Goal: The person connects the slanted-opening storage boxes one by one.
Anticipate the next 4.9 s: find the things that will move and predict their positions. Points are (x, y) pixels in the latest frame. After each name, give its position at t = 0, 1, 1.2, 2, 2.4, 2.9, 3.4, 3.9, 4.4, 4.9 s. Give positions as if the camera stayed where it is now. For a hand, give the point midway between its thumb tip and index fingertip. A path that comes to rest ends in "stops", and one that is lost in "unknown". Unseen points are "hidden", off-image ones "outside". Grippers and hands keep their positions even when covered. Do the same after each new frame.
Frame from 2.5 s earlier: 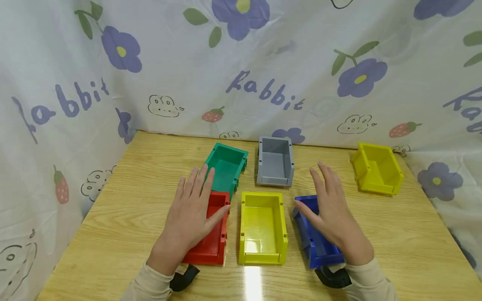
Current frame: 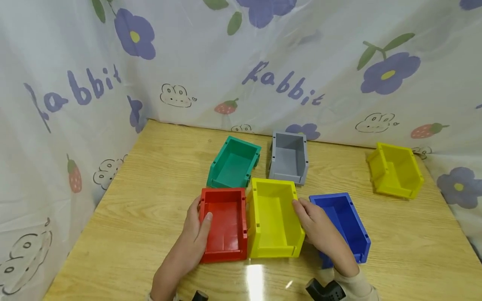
red storage box: (224, 225) (230, 226) (233, 228) (217, 226) (221, 227) stops
yellow storage box: (276, 217) (281, 218) (279, 220) (266, 232) (262, 233) (269, 229) stops
blue storage box: (341, 227) (341, 227) (341, 227) (341, 227) (341, 227) (341, 227) (334, 220) (326, 221) (325, 220) (328, 224)
left hand: (203, 202) (209, 203) (226, 194) (248, 215) (243, 216) (243, 214) (246, 209) (246, 209) unknown
right hand: (283, 204) (290, 207) (288, 207) (277, 223) (273, 223) unknown

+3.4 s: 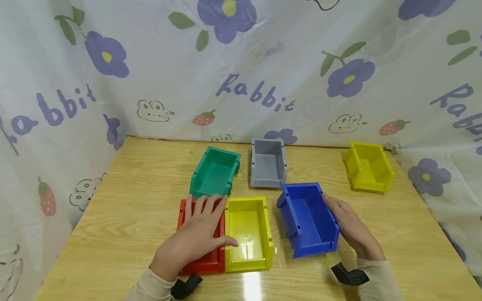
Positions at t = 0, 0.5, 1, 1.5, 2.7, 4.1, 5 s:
blue storage box: (309, 219) (299, 220) (298, 219) (299, 223) (264, 236) stops
gray storage box: (268, 163) (268, 163) (268, 163) (268, 163) (268, 163) (321, 197) (317, 219)
right hand: (310, 197) (301, 196) (300, 197) (307, 205) (289, 190) (323, 185) (319, 203)

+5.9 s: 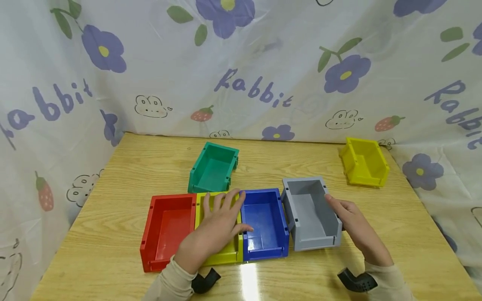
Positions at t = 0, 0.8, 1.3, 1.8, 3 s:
gray storage box: (312, 214) (313, 216) (310, 219) (306, 222) (293, 234)
right hand: (315, 197) (322, 207) (313, 211) (314, 215) (238, 172)

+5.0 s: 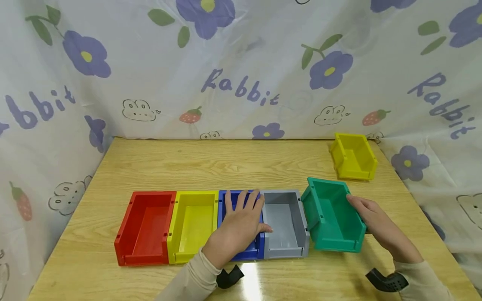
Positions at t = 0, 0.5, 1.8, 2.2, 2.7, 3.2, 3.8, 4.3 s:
green storage box: (334, 215) (331, 211) (317, 212) stops
yellow storage box: (354, 156) (354, 156) (354, 156) (363, 168) (367, 202) (365, 203) (362, 207) (360, 210)
left hand: (261, 210) (261, 209) (297, 210) (292, 207) (290, 201) (291, 203) (296, 203) (334, 200)
right hand: (337, 196) (335, 201) (368, 145) (366, 167) (367, 186) (363, 188) (365, 199) (358, 200)

